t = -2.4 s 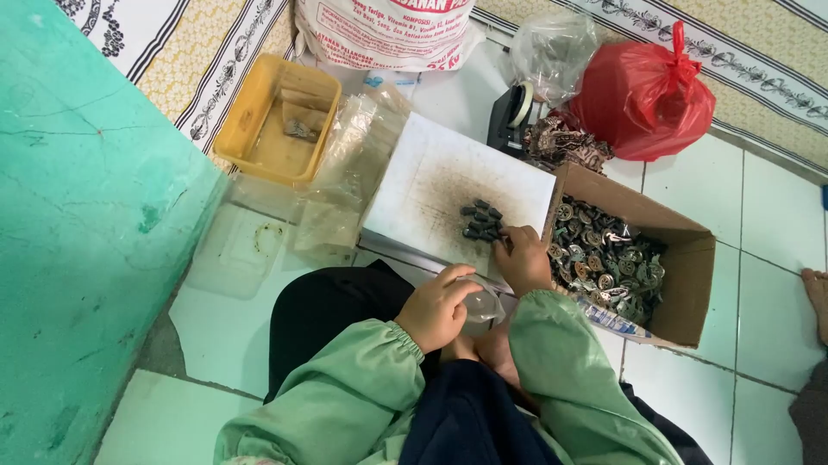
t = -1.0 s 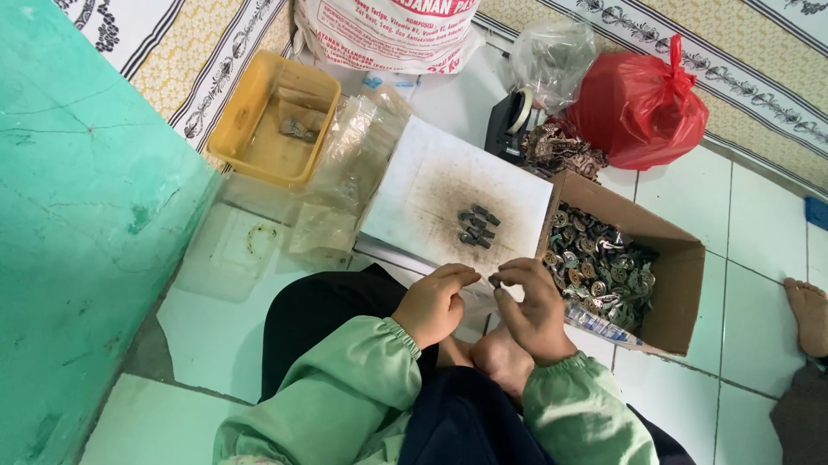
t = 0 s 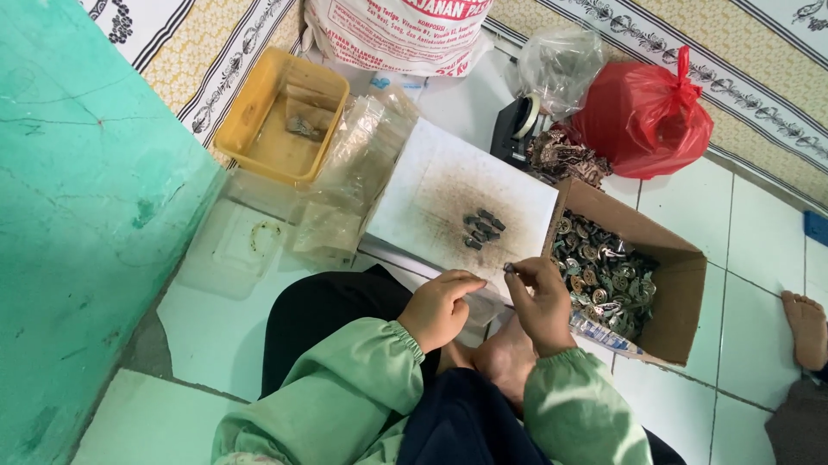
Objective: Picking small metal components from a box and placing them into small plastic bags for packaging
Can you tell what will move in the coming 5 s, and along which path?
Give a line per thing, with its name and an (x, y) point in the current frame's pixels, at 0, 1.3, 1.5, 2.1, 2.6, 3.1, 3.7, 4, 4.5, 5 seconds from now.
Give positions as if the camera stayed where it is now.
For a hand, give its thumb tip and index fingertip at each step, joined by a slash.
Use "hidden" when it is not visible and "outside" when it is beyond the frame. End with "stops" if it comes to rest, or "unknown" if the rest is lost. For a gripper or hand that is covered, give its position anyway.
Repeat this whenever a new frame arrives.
small clear plastic bag: (481, 306) (489, 305) (494, 318) (481, 305) (484, 331) (515, 239) (511, 217) (495, 216) (490, 206) (490, 225)
small dark metal piece: hidden hidden hidden hidden hidden (469, 251) (476, 243) (543, 212) hidden hidden
left hand: (459, 296)/(486, 282) (463, 300)/(494, 285) (470, 306)/(499, 292) (456, 294)/(483, 279) (456, 319)/(488, 302) (474, 215)/(521, 193) (471, 202)/(511, 177) (468, 195)/(498, 173) (462, 186)/(493, 160) (462, 205)/(493, 181)
right hand: (508, 275)/(514, 265) (511, 280)/(512, 270) (509, 239)/(510, 228) (515, 274)/(517, 264) (511, 307)/(518, 285) (475, 263)/(477, 253) (473, 256)/(479, 250) (544, 218)/(551, 212) (501, 234)/(507, 226) (474, 251)/(482, 245)

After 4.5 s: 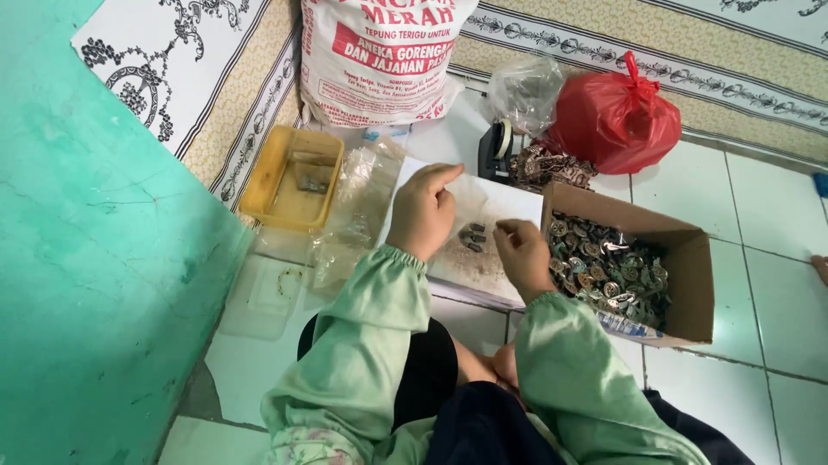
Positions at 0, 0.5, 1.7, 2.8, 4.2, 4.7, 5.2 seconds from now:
small clear plastic bag: (467, 203) (471, 220) (472, 226) (480, 228) (467, 221) (459, 244) (481, 252)
left hand: (441, 191)/(461, 165) (444, 208)/(465, 183) (446, 218)/(468, 194) (449, 216)/(476, 186) (434, 205)/(456, 178) (432, 238)/(455, 211) (451, 246)/(482, 229)
right hand: (494, 234)/(499, 227) (477, 257)/(484, 252) (490, 249)/(493, 247) (520, 212)/(519, 199) (498, 221)/(500, 215) (477, 247)/(478, 236) (492, 269)/(484, 253)

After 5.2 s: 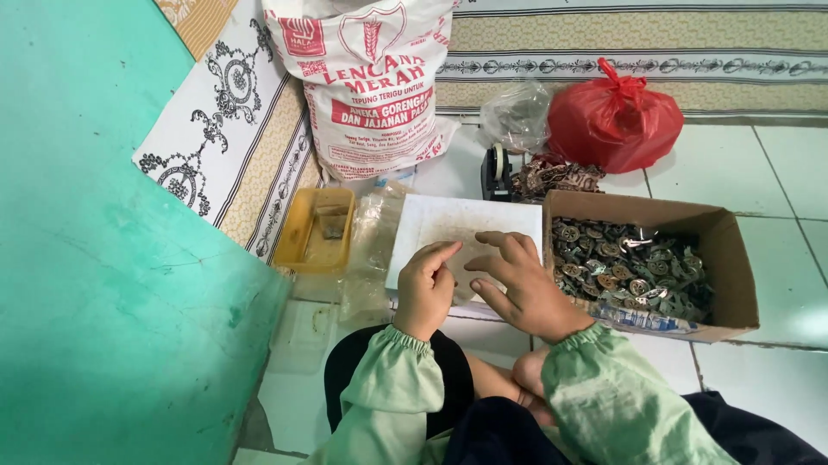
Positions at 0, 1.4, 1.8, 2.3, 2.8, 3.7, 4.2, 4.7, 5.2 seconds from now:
small clear plastic bag: (468, 266) (525, 229) (511, 265) (506, 271) (499, 300) (498, 290) (497, 285) (497, 289) (496, 266)
left hand: (440, 268)/(463, 246) (501, 213)/(501, 213) (488, 314)/(486, 313) (499, 297)/(499, 289) (499, 267)/(501, 241) (494, 287)/(498, 258) (493, 291)/(495, 260) (496, 311)/(494, 268) (484, 312)/(491, 286)
right hand: (474, 280)/(466, 268) (556, 215)/(556, 205) (536, 314)/(529, 311) (525, 297)/(528, 276) (504, 266)/(505, 241) (502, 268)/(504, 239) (498, 292)/(503, 262) (499, 291)/(503, 262) (502, 313)/(500, 286)

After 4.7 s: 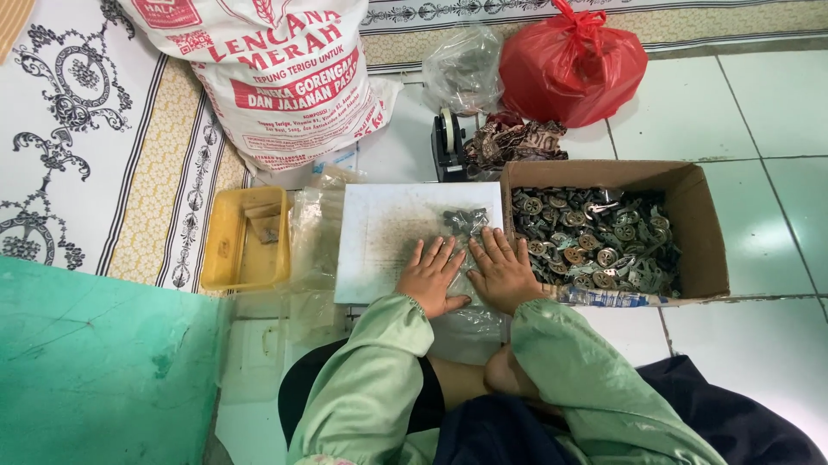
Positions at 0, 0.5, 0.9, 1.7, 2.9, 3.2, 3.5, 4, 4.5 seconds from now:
small clear plastic bag: (468, 274) (465, 249) (469, 258) stops
left hand: (468, 300)/(462, 252) (456, 301)/(461, 272) (442, 310)/(456, 295) (459, 310)/(452, 305) (449, 293)/(441, 305) (451, 293)/(438, 308) (446, 288)/(442, 282) (462, 303)/(470, 289) (458, 306)/(466, 294)
right hand: (470, 275)/(473, 242) (475, 300)/(471, 270) (501, 311)/(489, 296) (497, 316)/(495, 303) (488, 304)/(491, 270) (495, 302)/(497, 289) (493, 291)/(494, 281) (492, 291)/(502, 273) (487, 304)/(487, 296)

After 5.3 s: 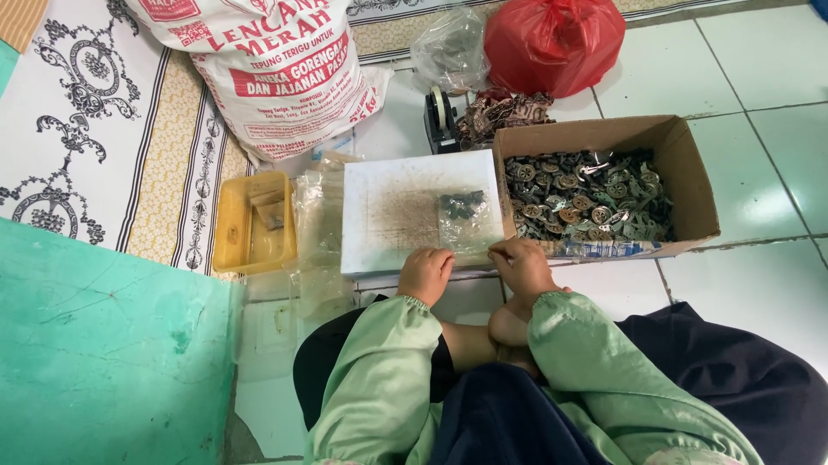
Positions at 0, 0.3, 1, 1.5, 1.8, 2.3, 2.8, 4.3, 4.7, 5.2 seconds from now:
left hand: (452, 260)/(451, 255) (451, 257)/(447, 248) (458, 267)/(458, 262) (460, 265)/(460, 256) (454, 261)/(455, 252) (460, 270)/(459, 269) (461, 268)/(459, 266) (464, 291)/(468, 250) stops
right hand: (494, 256)/(491, 248) (494, 256)/(494, 246) (476, 272)/(480, 258) (492, 264)/(486, 255) (487, 263)/(487, 249) (477, 271)/(479, 260) (486, 271)/(484, 263) (471, 290)/(479, 242) stops

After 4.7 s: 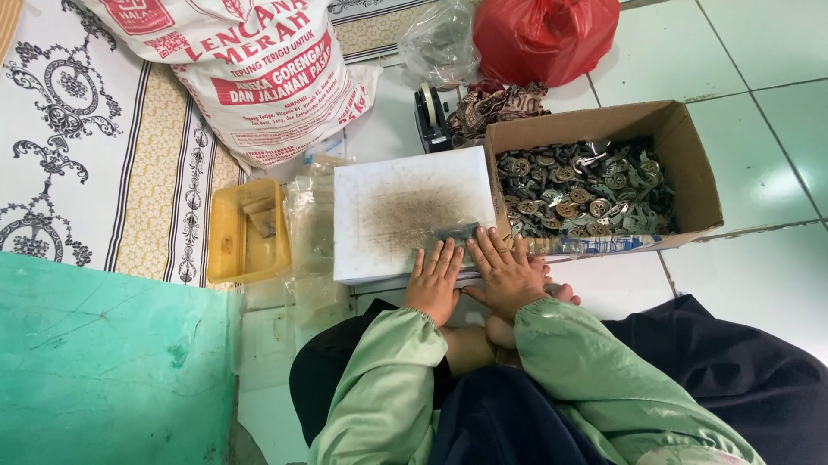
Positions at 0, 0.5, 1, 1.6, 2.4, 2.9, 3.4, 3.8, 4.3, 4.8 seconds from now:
small clear plastic bag: (457, 238) (456, 236) (457, 236) (456, 221) (459, 209) (464, 208) (466, 208) (458, 209) (468, 200) (473, 204)
strip of clear tape: hidden hidden hidden hidden hidden hidden hidden hidden (473, 132) (499, 211)
left hand: (456, 289)/(461, 248) (455, 292)/(460, 249) (454, 292)/(459, 247) (460, 281)/(459, 229) (470, 259)/(467, 220) (472, 262)/(471, 221) (474, 259)/(473, 221) (476, 259)/(473, 221) (472, 252)/(477, 211) (475, 258)/(478, 216)
right hand: (469, 292)/(473, 240) (471, 291)/(476, 240) (466, 294)/(475, 241) (470, 280)/(479, 225) (446, 129)/(451, 133) (459, 125)/(459, 126) (462, 141)/(468, 132) (470, 154)/(480, 137) (479, 140)/(482, 138) (506, 210)/(509, 205)

